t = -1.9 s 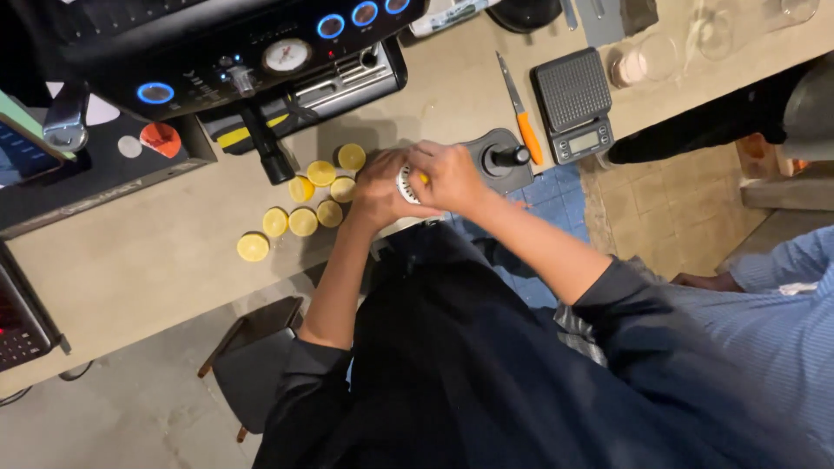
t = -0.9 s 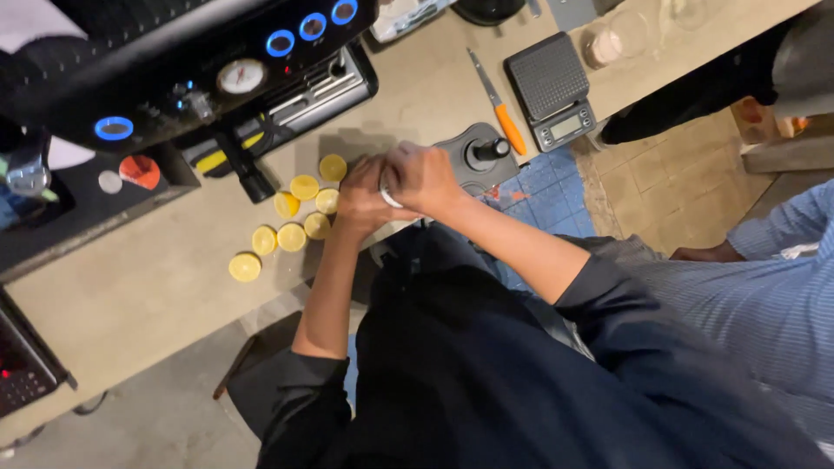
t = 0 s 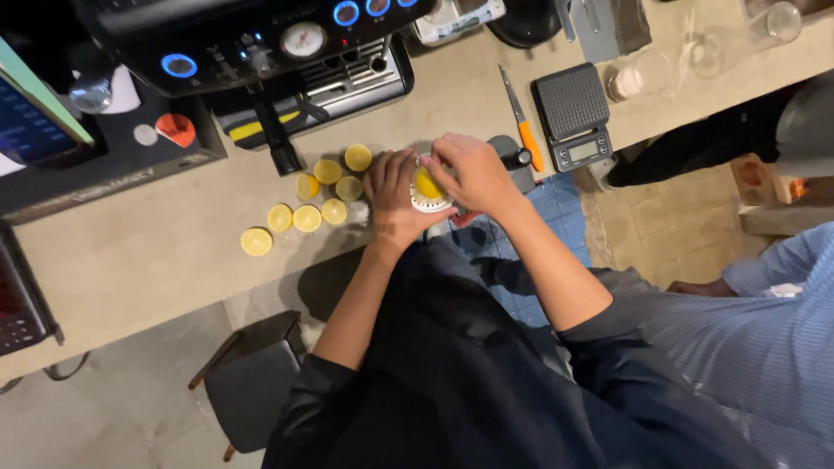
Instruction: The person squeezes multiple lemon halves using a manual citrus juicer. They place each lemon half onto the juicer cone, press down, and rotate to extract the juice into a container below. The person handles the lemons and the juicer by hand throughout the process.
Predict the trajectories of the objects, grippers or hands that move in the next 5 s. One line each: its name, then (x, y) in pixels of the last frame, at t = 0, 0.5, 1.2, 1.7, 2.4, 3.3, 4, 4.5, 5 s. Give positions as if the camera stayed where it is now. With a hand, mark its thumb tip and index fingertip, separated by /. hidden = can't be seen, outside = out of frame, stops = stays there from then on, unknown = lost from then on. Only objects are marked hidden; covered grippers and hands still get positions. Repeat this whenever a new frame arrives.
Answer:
yellow lemon half: (430, 182) (421, 182) (424, 177) (419, 181) (420, 198) (418, 197) hidden hidden hidden
white and blue citrus juicer: (431, 188) (424, 189) (422, 188) (420, 195) (415, 204) (416, 198) stops
left hand: (457, 201)/(415, 156) (447, 210)/(414, 154) (439, 215)/(421, 157) (443, 214)/(417, 162) (428, 241)/(412, 136) (443, 225)/(416, 161) (436, 229)/(419, 190) (442, 230)/(421, 182) (444, 234)/(412, 147)
right hand: (425, 162)/(439, 165) (411, 179)/(418, 164) (409, 175)/(429, 171) (407, 175)/(415, 167) (407, 198)/(407, 181) (401, 199)/(409, 185) (404, 221)/(404, 206) (405, 182)/(420, 189) (406, 191)/(419, 195)

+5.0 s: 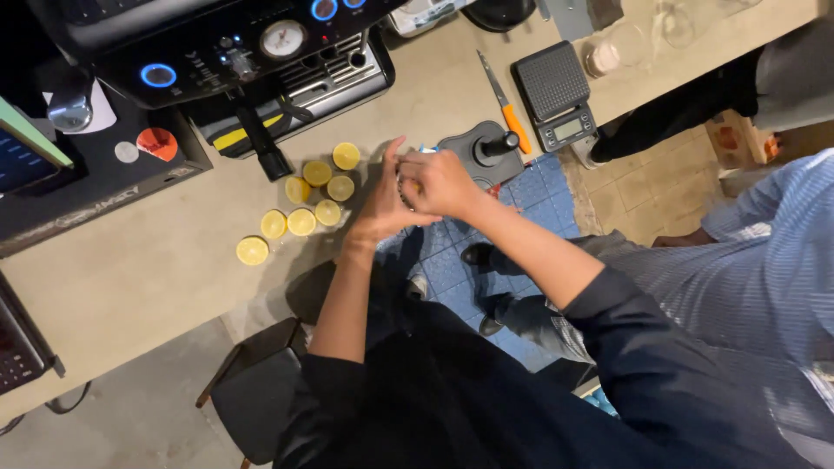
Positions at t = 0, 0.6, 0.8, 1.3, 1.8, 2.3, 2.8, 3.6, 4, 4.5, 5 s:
yellow lemon half: hidden (421, 190) (420, 187) (416, 178) (416, 177) (415, 176) (419, 174) (418, 163) (418, 184) stops
left hand: (444, 221)/(402, 137) (448, 222)/(398, 148) (455, 207)/(406, 158) (441, 212)/(408, 162) (442, 205)/(411, 153) (442, 214)/(414, 158) (438, 216)/(416, 155) (428, 217)/(419, 151) (424, 226)/(410, 142) (433, 217)/(408, 155) (433, 218)/(420, 164)
right hand: (401, 182)/(414, 184) (399, 173)/(423, 174) (393, 187)/(413, 181) (396, 170)/(415, 173) (402, 168)/(411, 161) (397, 174)/(399, 158) (398, 176)/(415, 159) (407, 161)/(425, 167) (402, 185)/(404, 176) (401, 167)/(411, 169) (399, 182)/(408, 177)

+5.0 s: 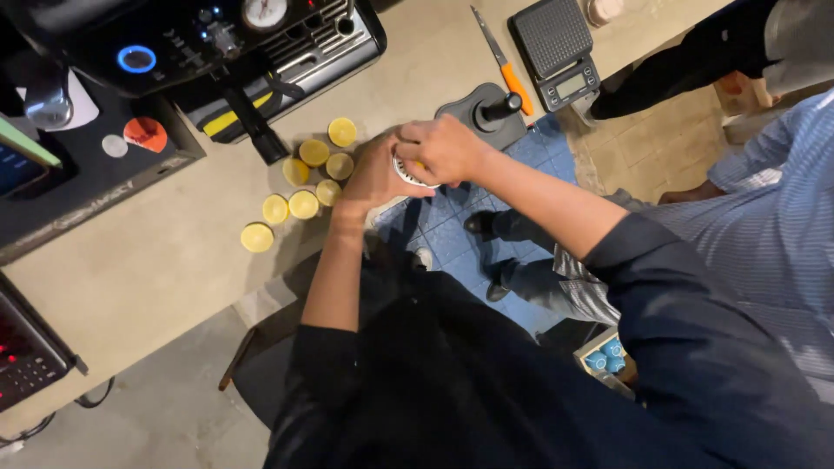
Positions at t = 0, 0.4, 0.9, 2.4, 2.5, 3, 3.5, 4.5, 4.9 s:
left hand: (436, 195)/(419, 139) (427, 202)/(412, 158) (450, 200)/(422, 159) (433, 212)/(417, 149) (435, 205)/(413, 161) (430, 214)/(412, 165) (444, 206)/(415, 156) (431, 201)/(413, 149) (435, 205)/(408, 143)

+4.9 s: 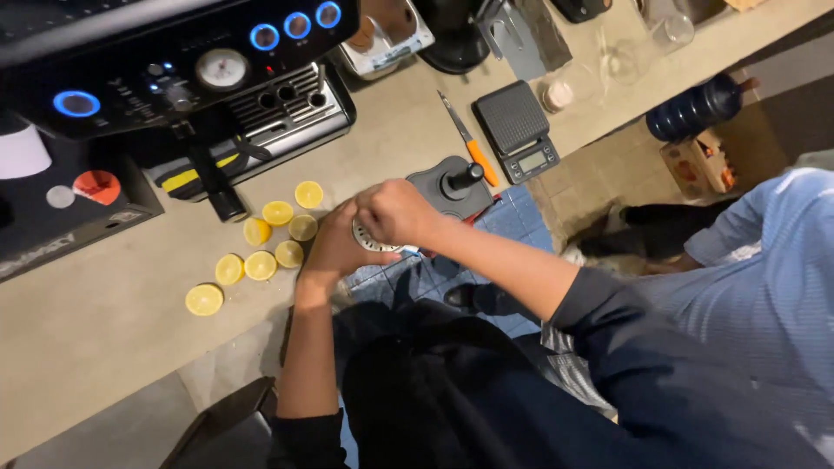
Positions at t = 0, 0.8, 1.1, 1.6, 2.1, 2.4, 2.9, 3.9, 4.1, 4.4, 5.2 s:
left hand: (399, 265)/(374, 203) (404, 251)/(379, 211) (397, 262)/(377, 198) (405, 252)/(372, 185) (399, 255)/(374, 192) (398, 252)/(374, 189) (396, 255)/(374, 190) (395, 261)/(388, 203) (393, 264)/(381, 199) stops
right hand: (357, 214)/(366, 218) (361, 208)/(367, 209) (359, 203)/(375, 210) (369, 201)/(385, 207) (368, 220)/(377, 199) (364, 215)/(367, 195) (358, 217)/(377, 200) (360, 226)/(361, 211) (363, 224)/(374, 218) (369, 212)/(376, 210) (369, 217)/(381, 222)

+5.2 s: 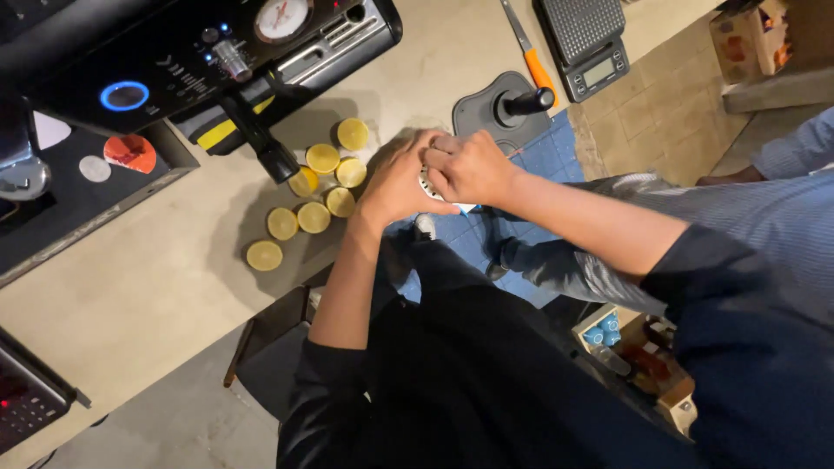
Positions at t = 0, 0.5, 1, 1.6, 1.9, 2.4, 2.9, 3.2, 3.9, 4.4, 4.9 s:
yellow lemon half: (444, 171) (446, 175) (441, 177) (435, 178) (436, 180) (459, 197) (454, 172) (522, 175) (697, 130) (691, 88) hidden
white and blue citrus juicer: (440, 176) (443, 181) (436, 178) (444, 187) (440, 187) (446, 192) (444, 185) (456, 170) (445, 180) (462, 205) (459, 176)
left hand: (458, 217)/(444, 139) (464, 218)/(445, 147) (460, 217)/(444, 144) (464, 229)/(459, 161) (456, 231)/(452, 165) (467, 235)/(452, 152) (468, 230)/(445, 154) (482, 219)/(442, 131) (472, 218)/(428, 165) (489, 220)/(463, 183) (490, 235)/(451, 232)
right hand: (429, 165)/(440, 170) (428, 177)/(428, 157) (427, 156)/(428, 148) (421, 185)/(428, 164) (424, 179)/(432, 169) (437, 214)/(457, 173) (439, 163)/(447, 164) (528, 132)/(516, 177) (730, 96)/(677, 116) (713, 78)/(687, 84) (680, 16)/(654, 33)

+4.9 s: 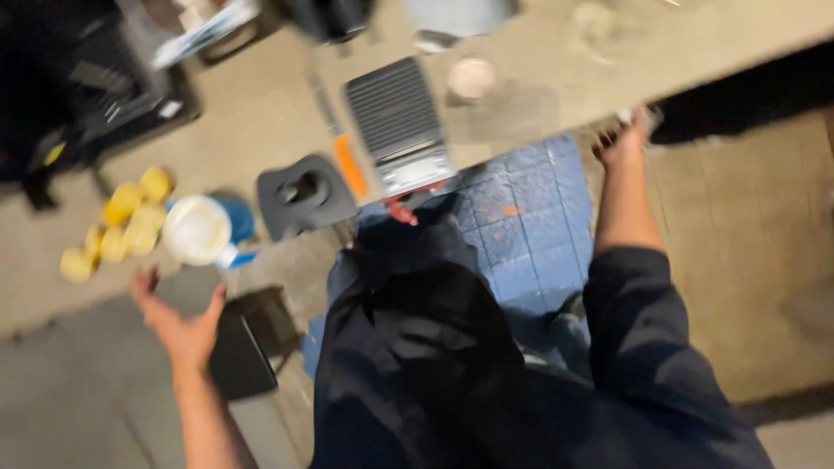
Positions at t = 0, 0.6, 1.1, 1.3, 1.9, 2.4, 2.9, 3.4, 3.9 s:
white and blue citrus juicer: (199, 231) (199, 231) (199, 231) (199, 231) (191, 205) (214, 207) (226, 205) (226, 206) (236, 207)
yellow lemon half: (156, 184) (156, 184) (126, 175) (88, 220) (202, 218) (132, 217) (155, 215) (149, 218) (164, 202)
left hand: (218, 285)/(140, 272) (174, 225)/(139, 188) (143, 190)/(120, 157) (115, 246)/(81, 207) (184, 257)/(108, 183) (197, 241)/(154, 184) (211, 246)/(172, 182) (209, 246)/(166, 182) (217, 245)/(177, 177)
right hand: (640, 102)/(616, 115) (559, 240)/(553, 242) (422, 234)/(421, 224) (249, 258)/(257, 236) (203, 199)/(211, 199) (117, 217)/(154, 204) (148, 225)/(171, 201) (144, 228)/(166, 209) (156, 221)/(173, 205)

